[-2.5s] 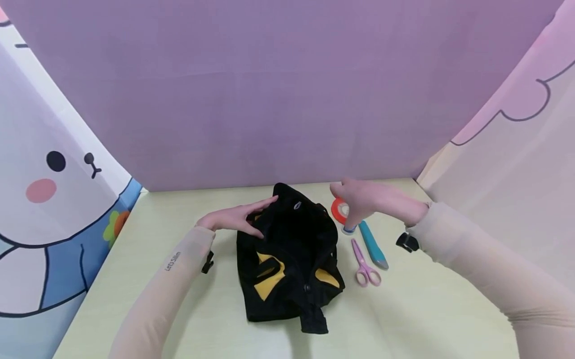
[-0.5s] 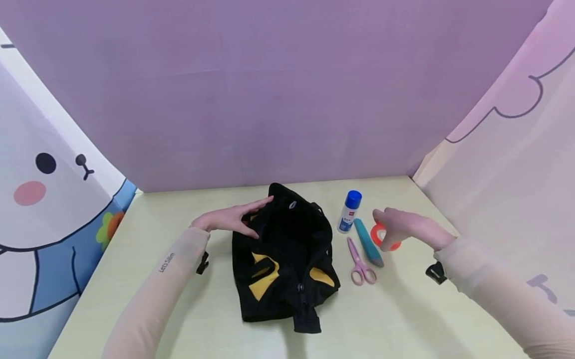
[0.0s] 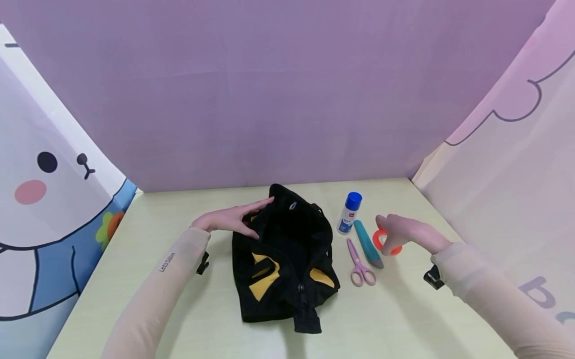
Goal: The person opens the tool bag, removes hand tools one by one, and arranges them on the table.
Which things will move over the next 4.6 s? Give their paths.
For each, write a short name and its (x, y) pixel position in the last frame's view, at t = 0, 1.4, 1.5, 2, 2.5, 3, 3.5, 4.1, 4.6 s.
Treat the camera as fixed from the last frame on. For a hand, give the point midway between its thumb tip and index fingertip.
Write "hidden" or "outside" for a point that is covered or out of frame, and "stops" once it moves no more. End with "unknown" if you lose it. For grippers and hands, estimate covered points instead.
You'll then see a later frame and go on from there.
red tape roll: (387, 241) (391, 249) stops
right hand: (381, 242) (387, 250) (387, 251) (388, 253) (388, 254) (389, 255) (390, 240) (370, 201) (328, 193)

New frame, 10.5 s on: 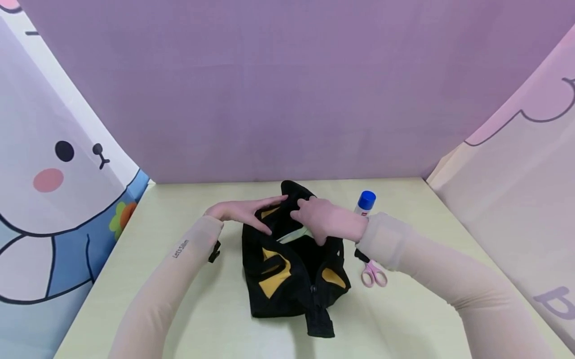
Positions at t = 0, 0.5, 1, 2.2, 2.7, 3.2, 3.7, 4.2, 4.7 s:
light green scissors: (299, 233) (303, 224) (312, 219) (374, 200) (397, 207) (423, 228) (441, 251) (441, 254) (435, 258)
right hand: (303, 231) (309, 223) (322, 226) (381, 212) (403, 217) (430, 239) (446, 255) (447, 261) (440, 271)

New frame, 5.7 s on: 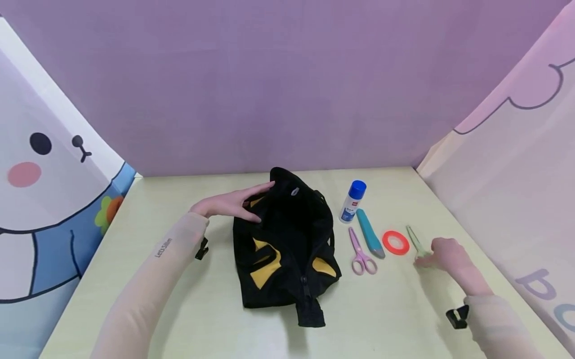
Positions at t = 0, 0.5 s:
right hand: (426, 260) (406, 210)

